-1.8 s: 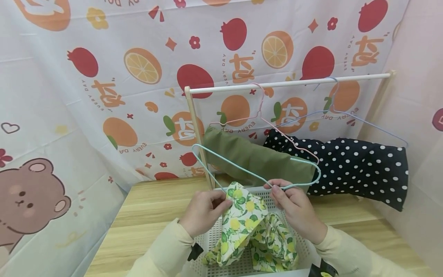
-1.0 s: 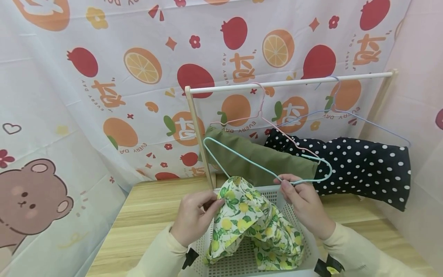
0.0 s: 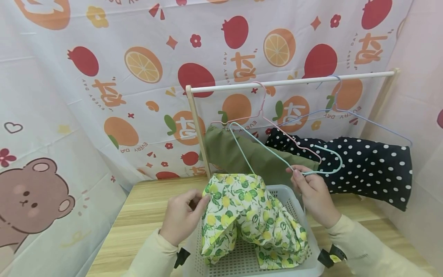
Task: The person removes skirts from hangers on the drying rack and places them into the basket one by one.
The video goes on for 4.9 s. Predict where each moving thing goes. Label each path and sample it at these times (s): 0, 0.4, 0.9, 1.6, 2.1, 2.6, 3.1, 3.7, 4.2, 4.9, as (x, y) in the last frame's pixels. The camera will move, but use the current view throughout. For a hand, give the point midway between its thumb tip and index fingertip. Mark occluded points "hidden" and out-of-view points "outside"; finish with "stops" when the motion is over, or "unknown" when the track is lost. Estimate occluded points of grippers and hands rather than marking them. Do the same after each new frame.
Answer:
lemon-print skirt: (253, 217) (255, 232) (254, 236) (258, 241) (260, 237) (259, 236) (255, 238) (248, 243) (247, 247) (246, 247)
mint green hanger: (278, 163) (272, 168) (267, 170) (258, 179) (261, 177) (265, 176) (269, 174) (280, 166) (283, 163) (277, 167)
left hand: (196, 202) (203, 216) (217, 209) (233, 217) (224, 227) (216, 231) (206, 235) (194, 243) (192, 252) (191, 238)
right hand: (280, 173) (275, 179) (271, 181) (265, 190) (268, 188) (271, 186) (274, 184) (284, 176) (286, 174) (281, 177)

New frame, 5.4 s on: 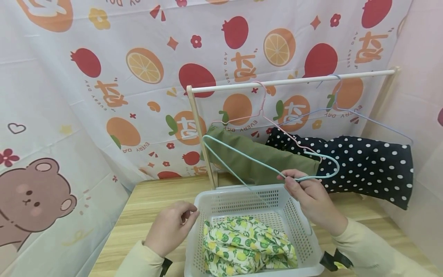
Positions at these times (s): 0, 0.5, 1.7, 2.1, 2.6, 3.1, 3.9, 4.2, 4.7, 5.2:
mint green hanger: (269, 172) (244, 195) (234, 212) (233, 210) (232, 209) (230, 205) (228, 203) (228, 202) (229, 200) (240, 188)
left hand: (185, 214) (173, 194) (186, 220) (179, 219) (176, 218) (173, 217) (173, 215) (173, 215) (174, 209) (170, 201)
right hand: (272, 181) (246, 199) (226, 215) (230, 215) (245, 217) (260, 213) (274, 220) (276, 220) (280, 217) (289, 210)

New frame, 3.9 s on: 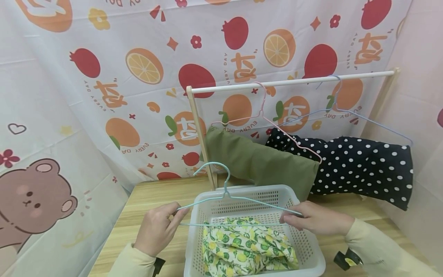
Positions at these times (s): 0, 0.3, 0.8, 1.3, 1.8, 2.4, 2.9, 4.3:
mint green hanger: (228, 204) (229, 203) (229, 201) (240, 189) (252, 179) (270, 159) (269, 144) (222, 127)
left hand: (172, 216) (173, 216) (174, 210) (169, 202) (174, 217) (184, 244) (186, 252) (186, 251)
right hand: (274, 221) (277, 221) (281, 218) (290, 211) (300, 205) (313, 194) (308, 183) (249, 154)

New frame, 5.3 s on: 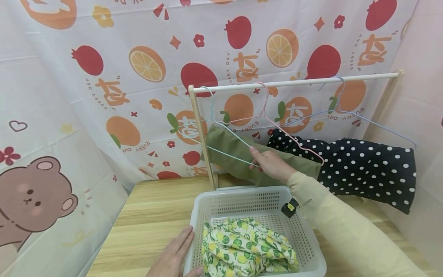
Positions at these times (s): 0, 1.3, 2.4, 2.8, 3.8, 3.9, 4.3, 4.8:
pink hanger: (264, 123) (264, 123) (265, 122) (264, 122) (272, 120) (273, 120) (281, 119) (287, 121)
olive green skirt: (258, 165) (258, 165) (262, 165) (261, 165) (264, 165) (265, 165) (272, 166) (281, 169)
right hand: (240, 159) (253, 134) (249, 116) (248, 119) (255, 117) (256, 117) (264, 116) (272, 117)

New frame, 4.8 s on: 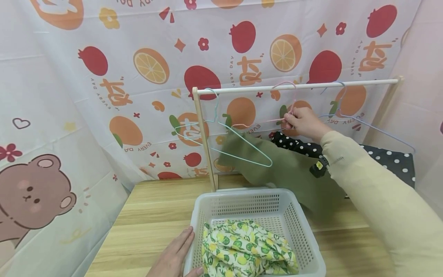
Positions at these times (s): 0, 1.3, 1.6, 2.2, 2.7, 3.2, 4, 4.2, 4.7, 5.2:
pink hanger: (289, 124) (314, 135) (326, 139) (345, 142) (366, 140) (371, 142) (335, 140) (326, 141) (302, 146) (288, 147)
olive green skirt: (284, 171) (306, 182) (315, 185) (329, 190) (340, 193) (341, 198) (307, 196) (297, 196) (284, 201) (274, 202)
right hand: (274, 120) (299, 131) (307, 137) (327, 137) (351, 133) (357, 132) (319, 133) (309, 133) (290, 142) (277, 143)

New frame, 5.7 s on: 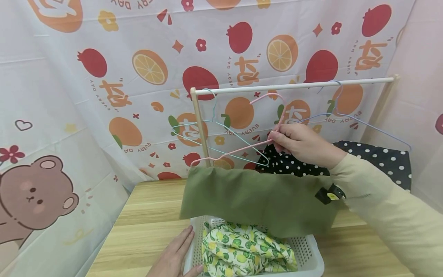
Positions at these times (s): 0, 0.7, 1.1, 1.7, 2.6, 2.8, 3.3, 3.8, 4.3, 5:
pink hanger: (274, 145) (256, 142) (250, 136) (254, 142) (262, 145) (262, 145) (264, 149) stops
olive green skirt: (261, 199) (245, 195) (231, 189) (240, 193) (242, 194) (243, 194) (243, 196) (244, 197) (245, 198) (249, 199)
left hand: (187, 250) (187, 250) (187, 250) (187, 250) (186, 247) (185, 241) (179, 220) (162, 183) (171, 174) (180, 182)
right hand: (260, 141) (245, 137) (239, 129) (242, 135) (250, 140) (252, 141) (256, 146) (255, 147) (255, 148) (254, 144)

